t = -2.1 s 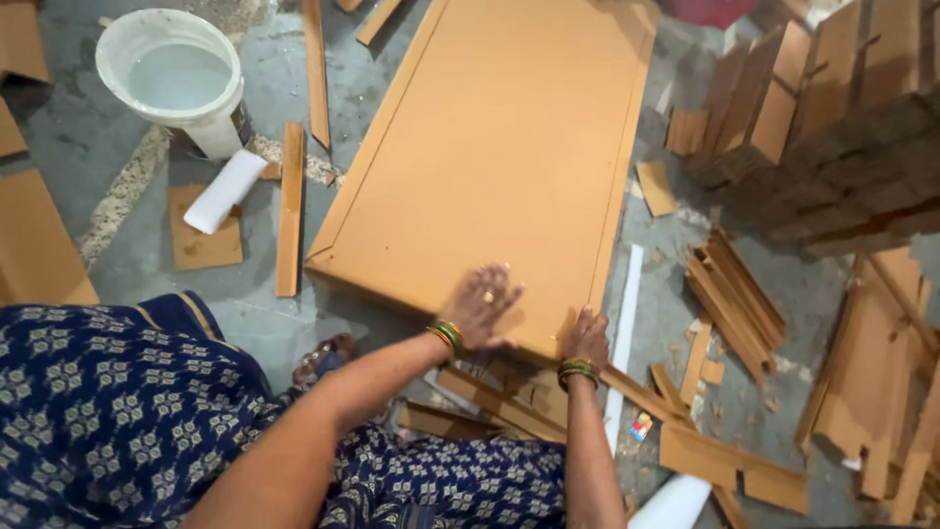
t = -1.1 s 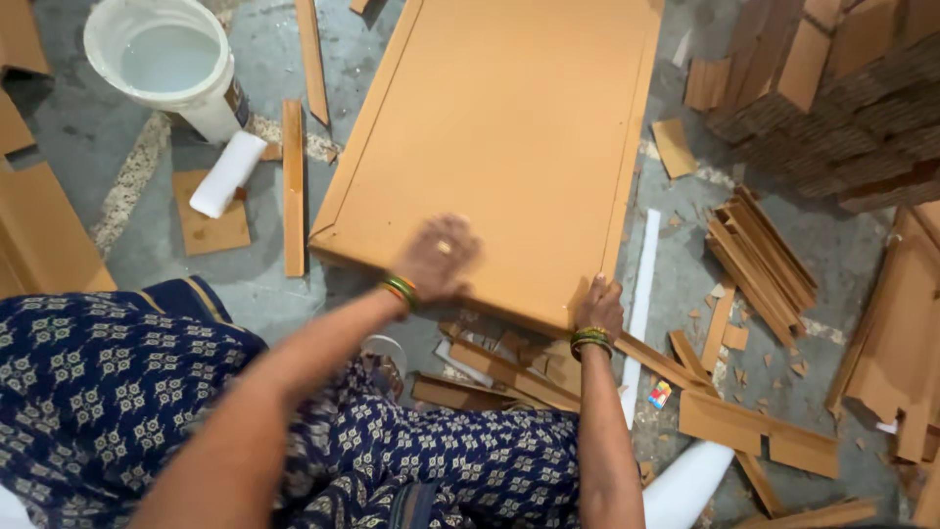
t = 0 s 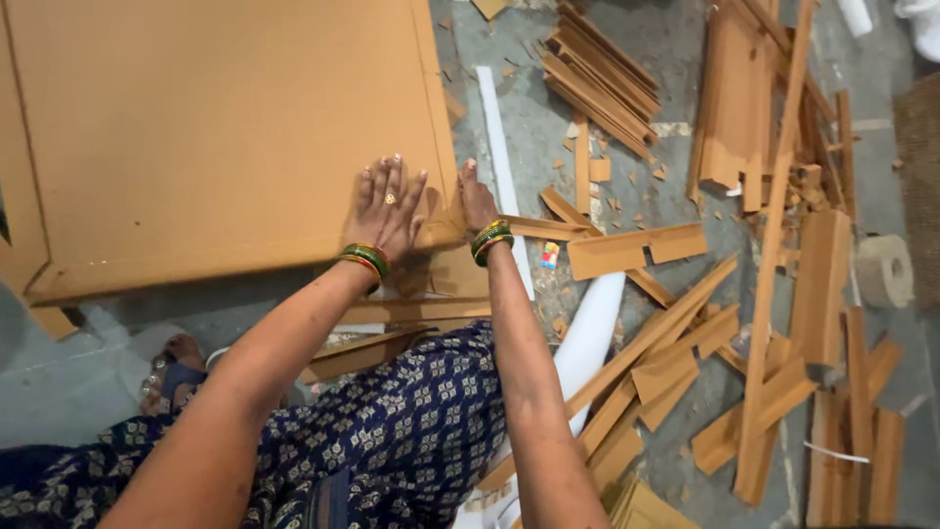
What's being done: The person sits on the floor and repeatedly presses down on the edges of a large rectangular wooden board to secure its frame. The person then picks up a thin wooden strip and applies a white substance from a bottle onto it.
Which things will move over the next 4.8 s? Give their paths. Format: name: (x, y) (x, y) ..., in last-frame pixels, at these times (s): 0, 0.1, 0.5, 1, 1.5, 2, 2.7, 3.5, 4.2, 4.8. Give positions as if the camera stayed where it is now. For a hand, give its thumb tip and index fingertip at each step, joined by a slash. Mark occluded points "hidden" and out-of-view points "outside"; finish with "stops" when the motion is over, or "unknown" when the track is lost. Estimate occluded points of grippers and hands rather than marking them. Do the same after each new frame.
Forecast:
left hand: (423, 221)/(423, 173) (423, 221)/(420, 173) (425, 221)/(418, 174) (187, 301)/(178, 209) (136, 308)/(83, 200) (141, 320)/(29, 223) (132, 301)/(91, 223) (270, 268)/(258, 223) (265, 253)/(259, 219) (270, 251)/(265, 219)
right hand: (473, 167)/(458, 201) (468, 167)/(458, 186) (442, 172)/(468, 176) (476, 199)/(496, 176) (433, 256)/(468, 196) (414, 251)/(470, 181) (421, 255)/(431, 193) (350, 245)/(345, 216) (301, 263)/(283, 236) (310, 270)/(298, 229)

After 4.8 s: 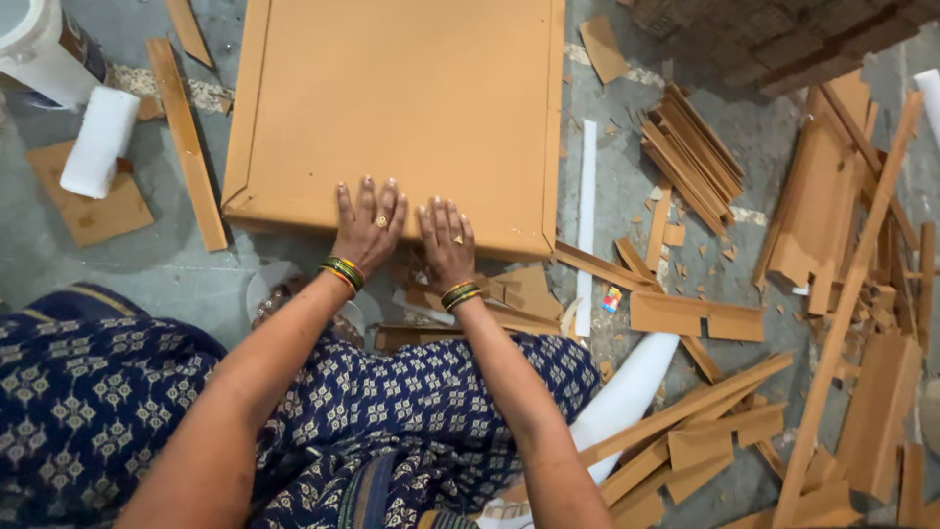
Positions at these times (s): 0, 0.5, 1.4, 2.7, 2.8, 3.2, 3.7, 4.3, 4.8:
left hand: (393, 222)/(398, 195) (399, 224)/(401, 198) (371, 226)/(387, 192) (378, 221)/(386, 191) (365, 225)/(380, 200) (261, 203)/(267, 174) (275, 212)/(290, 179) (318, 219)/(338, 186) (339, 310)/(307, 278)
right hand: (418, 245)/(423, 208) (429, 245)/(425, 207) (396, 263)/(407, 239) (434, 241)/(429, 207) (461, 248)/(443, 211) (501, 240)/(490, 203) (505, 262)/(503, 212) (515, 257)/(526, 214) (500, 263)/(518, 217)

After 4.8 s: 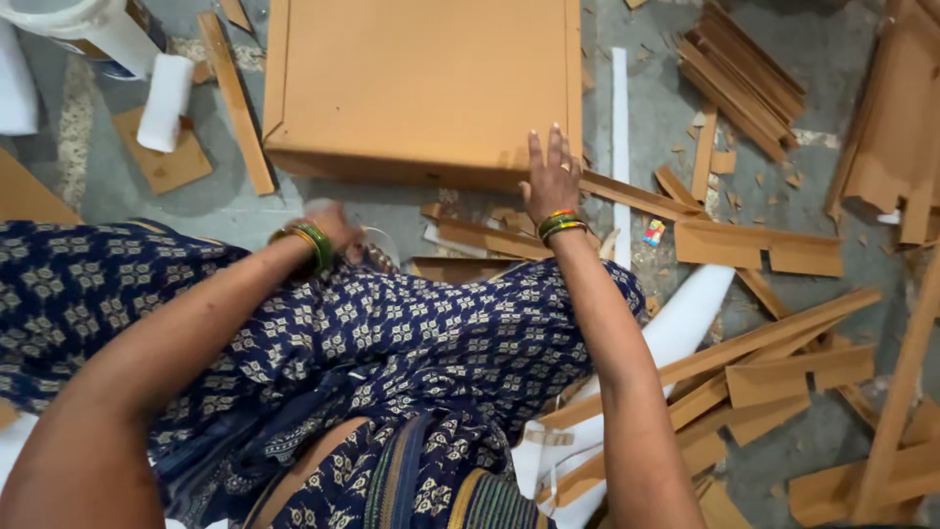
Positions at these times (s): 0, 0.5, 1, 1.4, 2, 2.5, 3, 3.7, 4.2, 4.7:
left hand: (370, 236)/(341, 211) (377, 356)/(375, 323) (355, 354)/(348, 329) (398, 249)/(393, 228) (458, 163)/(466, 129) (483, 162)/(492, 125) (510, 155)/(517, 125) (377, 179)/(395, 114) (390, 162)/(393, 104) (383, 139)/(376, 87)
right hand: (524, 188)/(536, 135) (509, 216)/(513, 162) (476, 151)/(474, 101) (497, 204)/(491, 148) (468, 170)/(474, 140) (496, 167)/(505, 129) (511, 170)/(526, 133) (514, 140)/(534, 101) (519, 137)/(531, 102) (466, 135)/(478, 96)

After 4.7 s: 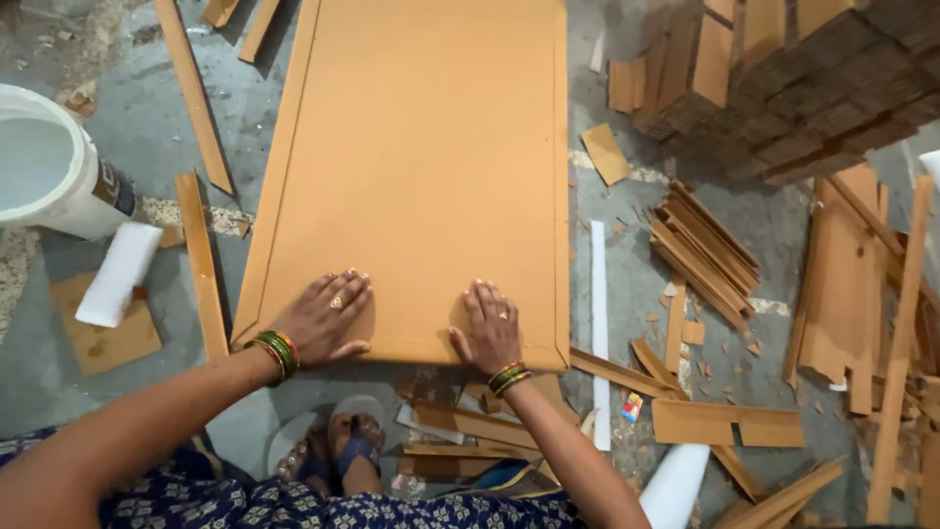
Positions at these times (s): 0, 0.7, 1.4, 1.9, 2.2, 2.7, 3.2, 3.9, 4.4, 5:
left hand: (367, 340)/(365, 285) (421, 350)/(396, 287) (398, 334)/(374, 285) (312, 299)/(262, 252) (302, 299)/(254, 258) (292, 304)/(245, 270) (288, 298)/(236, 274) (357, 321)/(330, 281) (429, 336)/(413, 285) (463, 342)/(450, 299)
right hand: (454, 328)/(470, 291) (406, 313)/(419, 283) (396, 330)/(411, 290) (321, 323)/(334, 285) (322, 321)/(337, 286) (295, 333)/(309, 288) (379, 336)/(380, 318) (462, 323)/(466, 308) (555, 334)/(582, 322) (590, 331)/(571, 318)

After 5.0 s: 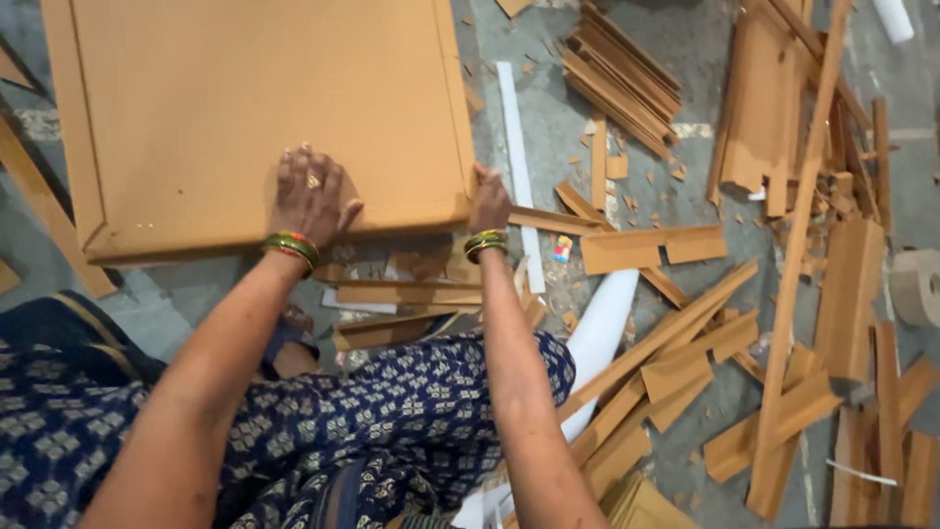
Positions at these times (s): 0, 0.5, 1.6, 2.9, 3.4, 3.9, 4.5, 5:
left hand: (359, 209)/(331, 164) (395, 250)/(411, 179) (327, 238)/(305, 177) (280, 259)/(288, 188) (312, 229)/(319, 200) (294, 230)/(306, 197) (252, 220)/(249, 188) (230, 236)/(230, 203)
right hand: (494, 175)/(479, 170) (499, 181)/(478, 181) (403, 177)/(414, 161) (483, 230)/(468, 229) (339, 235)/(333, 202) (352, 233)/(343, 203) (357, 235)/(351, 201) (292, 239)/(273, 207)

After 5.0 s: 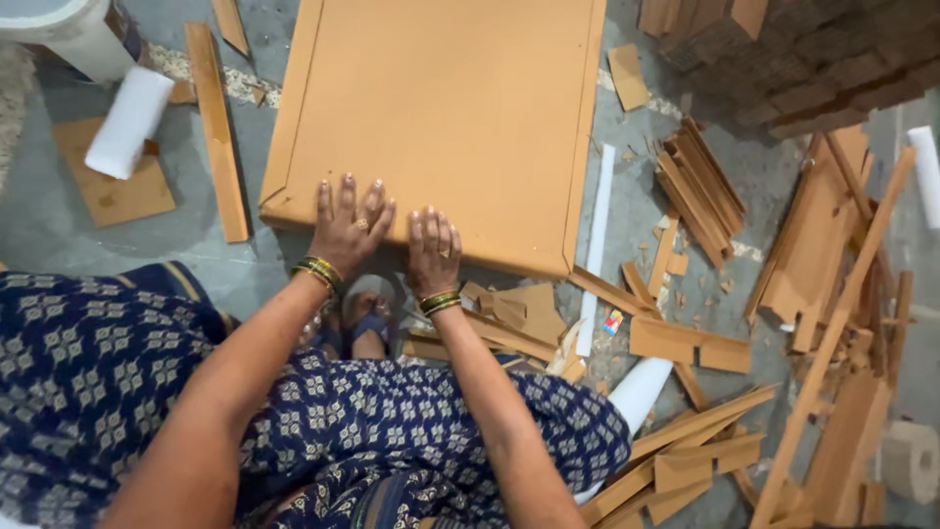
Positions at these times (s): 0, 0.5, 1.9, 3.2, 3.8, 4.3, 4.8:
left hand: (376, 226)/(387, 200) (365, 221)/(384, 200) (319, 210)/(331, 179) (475, 244)/(487, 218) (500, 249)/(517, 225) (437, 262)/(472, 218) (250, 122)/(247, 149)
right hand: (417, 243)/(416, 213) (400, 237)/(397, 208) (346, 217)/(345, 191) (482, 255)/(489, 234) (516, 259)/(523, 238) (527, 265)/(531, 238) (591, 244)/(602, 244)

